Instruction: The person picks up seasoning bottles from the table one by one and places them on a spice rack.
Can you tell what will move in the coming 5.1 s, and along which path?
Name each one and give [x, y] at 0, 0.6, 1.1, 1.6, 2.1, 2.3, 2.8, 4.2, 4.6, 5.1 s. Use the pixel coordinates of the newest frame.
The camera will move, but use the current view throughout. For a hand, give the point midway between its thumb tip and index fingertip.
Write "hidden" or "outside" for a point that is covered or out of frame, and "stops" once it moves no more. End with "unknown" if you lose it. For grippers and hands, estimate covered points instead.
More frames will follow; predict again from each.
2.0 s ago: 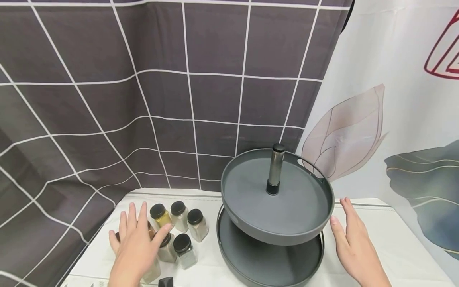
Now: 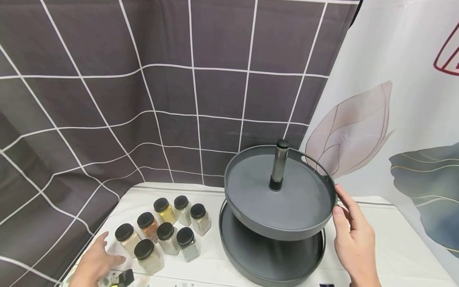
black-lidded jar of cream powder: [128, 239] [128, 239] [129, 238] [126, 237] [119, 227] [117, 222] [110, 219] [136, 207] [148, 198] [157, 178]
left hand: [116, 247] [127, 245] [132, 246] [129, 244] [121, 232] [121, 227] [112, 225] [139, 211] [152, 201] [160, 182]

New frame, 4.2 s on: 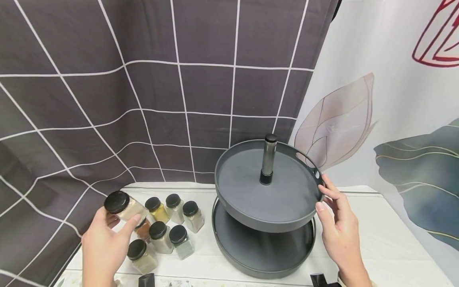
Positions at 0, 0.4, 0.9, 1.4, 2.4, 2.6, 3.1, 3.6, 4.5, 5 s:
black-lidded jar of cream powder: [125, 208] [137, 198] [145, 177] [164, 155] [216, 150] [222, 152] [227, 156] [228, 159] stops
left hand: [129, 211] [142, 201] [150, 181] [169, 159] [219, 154] [224, 155] [229, 158] [230, 160] stops

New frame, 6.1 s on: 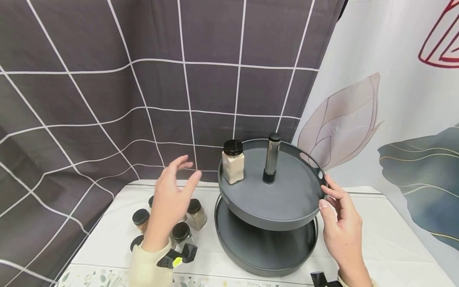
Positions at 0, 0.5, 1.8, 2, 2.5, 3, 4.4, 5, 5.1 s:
left hand: [196, 165] [178, 193] [186, 231] [186, 233] [185, 237] [187, 241] [189, 236] [187, 231] [188, 230]

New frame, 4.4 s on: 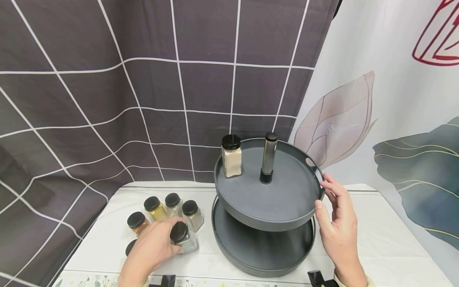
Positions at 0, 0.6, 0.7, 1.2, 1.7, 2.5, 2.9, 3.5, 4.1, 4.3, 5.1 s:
black-lidded jar of green herbs: [184, 238] [181, 234] [181, 233] [184, 228] [183, 221] [179, 212] [179, 206] [182, 185] [192, 168] [198, 163] [221, 154]
left hand: [186, 239] [184, 233] [184, 232] [187, 228] [183, 221] [179, 212] [178, 207] [181, 184] [192, 166] [198, 161] [221, 152]

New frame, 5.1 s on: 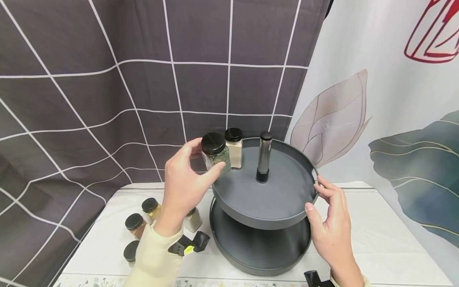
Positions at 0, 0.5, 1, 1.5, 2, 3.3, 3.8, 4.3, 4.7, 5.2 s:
black-lidded jar of green herbs: [216, 154] [225, 158] [227, 161] [227, 163] [226, 162] [228, 158] stops
left hand: [216, 152] [226, 155] [229, 157] [229, 159] [229, 159] [201, 165] [180, 180] [162, 191] [149, 201] [132, 212]

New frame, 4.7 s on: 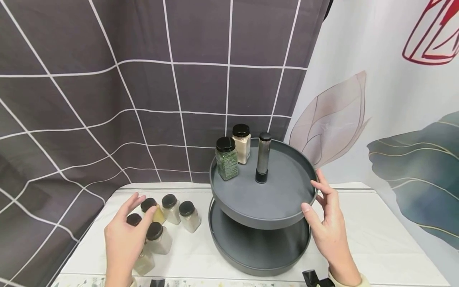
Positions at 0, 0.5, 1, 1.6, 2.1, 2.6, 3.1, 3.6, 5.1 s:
black-lidded jar of grey-tan powder: [143, 261] [143, 261] [143, 261] [143, 261] [140, 257] [140, 257] [140, 256] [140, 256] [135, 256]
left hand: [148, 200] [131, 211] [131, 225] [135, 241] [141, 254] [141, 259] [139, 262] [139, 261] [133, 263]

